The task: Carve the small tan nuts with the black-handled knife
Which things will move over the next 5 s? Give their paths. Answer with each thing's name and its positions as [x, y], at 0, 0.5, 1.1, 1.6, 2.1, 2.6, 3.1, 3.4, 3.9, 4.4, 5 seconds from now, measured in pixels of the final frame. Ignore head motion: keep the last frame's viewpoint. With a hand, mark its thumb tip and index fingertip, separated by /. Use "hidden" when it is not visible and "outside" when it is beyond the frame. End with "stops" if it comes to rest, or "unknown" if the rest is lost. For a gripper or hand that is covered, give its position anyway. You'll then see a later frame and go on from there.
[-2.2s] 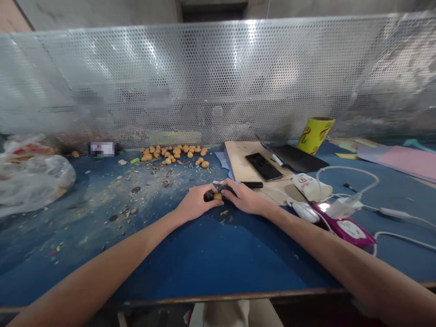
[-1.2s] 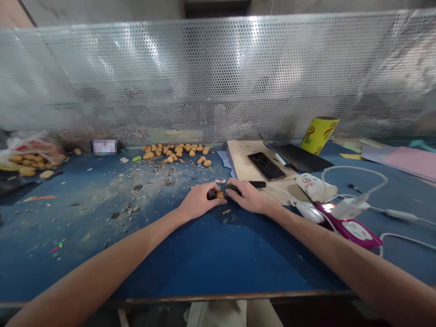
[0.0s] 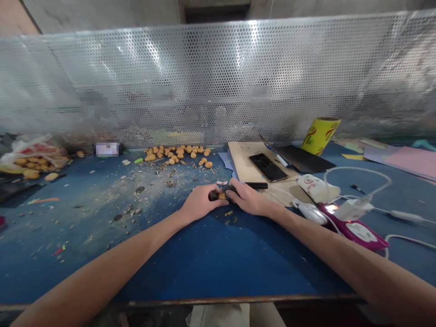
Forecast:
small tan nut: [222, 196] [222, 196] [222, 196] [221, 197] [220, 197] [201, 173] [219, 191] [221, 198] stops
small dark sandpaper piece: [228, 190] [228, 190] [229, 190] [231, 189] [232, 190] [255, 166] [233, 180] [228, 189] stops
left hand: [230, 202]/[222, 199] [230, 202]/[222, 199] [229, 202]/[222, 199] [229, 203]/[222, 198] [227, 204]/[221, 197] [204, 174]/[198, 167] [223, 195]/[219, 189] [227, 205]/[220, 199] stops
right hand: [228, 191]/[233, 193] [228, 192]/[233, 193] [229, 193]/[232, 193] [233, 196]/[225, 183] [233, 199]/[225, 183] [247, 170]/[254, 171] [238, 177]/[232, 179] [227, 190]/[222, 186] [228, 192]/[226, 193] stops

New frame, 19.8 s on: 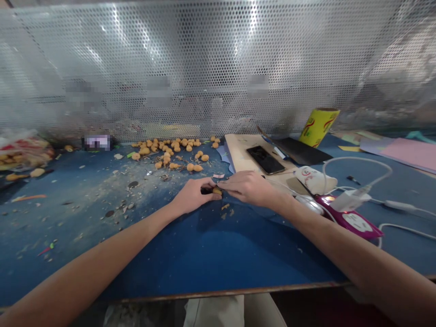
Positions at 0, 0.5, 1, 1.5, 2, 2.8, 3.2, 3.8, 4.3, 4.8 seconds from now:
right hand: [227, 190]/[218, 187] [227, 190]/[226, 190] [228, 185]/[220, 176] [232, 183]/[219, 161] [228, 184]/[219, 175] [230, 187]/[219, 166] [228, 186]/[222, 159] stops

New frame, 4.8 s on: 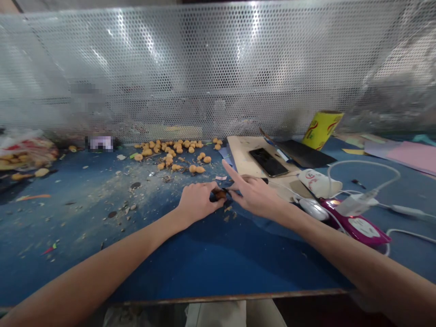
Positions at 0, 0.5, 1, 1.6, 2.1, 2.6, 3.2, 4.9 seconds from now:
yellow printed roll: [322, 131] [322, 131] [322, 131] [322, 131] [322, 131] [322, 131] [322, 131] [340, 107]
right hand: [232, 189]/[224, 161] [234, 189]/[227, 158] [234, 189]/[225, 159] [235, 189]/[223, 162] [234, 190]/[223, 163] [233, 190]/[221, 165] [235, 189]/[226, 167] [346, 105]/[358, 109]

